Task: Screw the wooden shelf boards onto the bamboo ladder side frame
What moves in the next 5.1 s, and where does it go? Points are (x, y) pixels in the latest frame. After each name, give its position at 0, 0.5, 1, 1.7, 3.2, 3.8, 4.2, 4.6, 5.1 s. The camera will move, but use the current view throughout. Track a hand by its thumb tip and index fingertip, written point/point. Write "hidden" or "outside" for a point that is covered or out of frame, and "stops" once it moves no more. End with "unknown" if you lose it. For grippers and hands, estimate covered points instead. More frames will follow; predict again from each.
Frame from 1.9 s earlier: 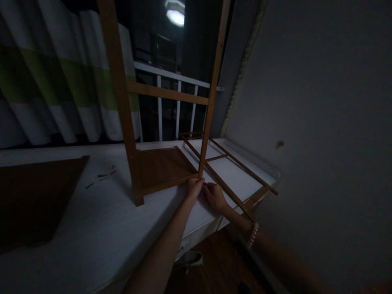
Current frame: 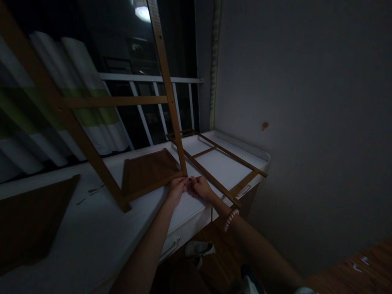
left hand: (190, 178)/(187, 184) (190, 178)/(189, 183) (192, 180)/(189, 186) (189, 181)/(189, 183) (190, 179)/(188, 182) (190, 181)/(190, 183) (190, 181)/(188, 185) (188, 180)/(188, 182) (183, 178)/(183, 171)
right hand: (191, 177)/(191, 191) (192, 184)/(191, 185) (191, 182)/(191, 186) (190, 181)/(190, 187) (193, 183)/(190, 182) (190, 182)/(193, 178) (190, 189)/(187, 186) (191, 188)/(186, 186) (190, 177)/(192, 178)

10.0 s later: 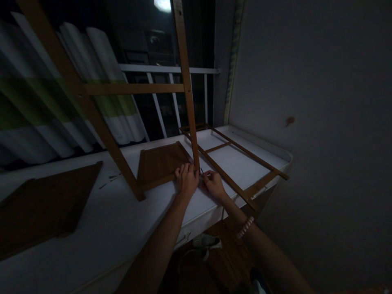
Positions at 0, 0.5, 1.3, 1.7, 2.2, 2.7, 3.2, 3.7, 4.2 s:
left hand: (197, 171)/(196, 166) (198, 171)/(195, 166) (196, 173)/(194, 164) (196, 171)/(193, 164) (195, 171)/(192, 165) (194, 171)/(193, 165) (192, 173)/(194, 166) (163, 198)/(171, 199) (146, 218)/(155, 219)

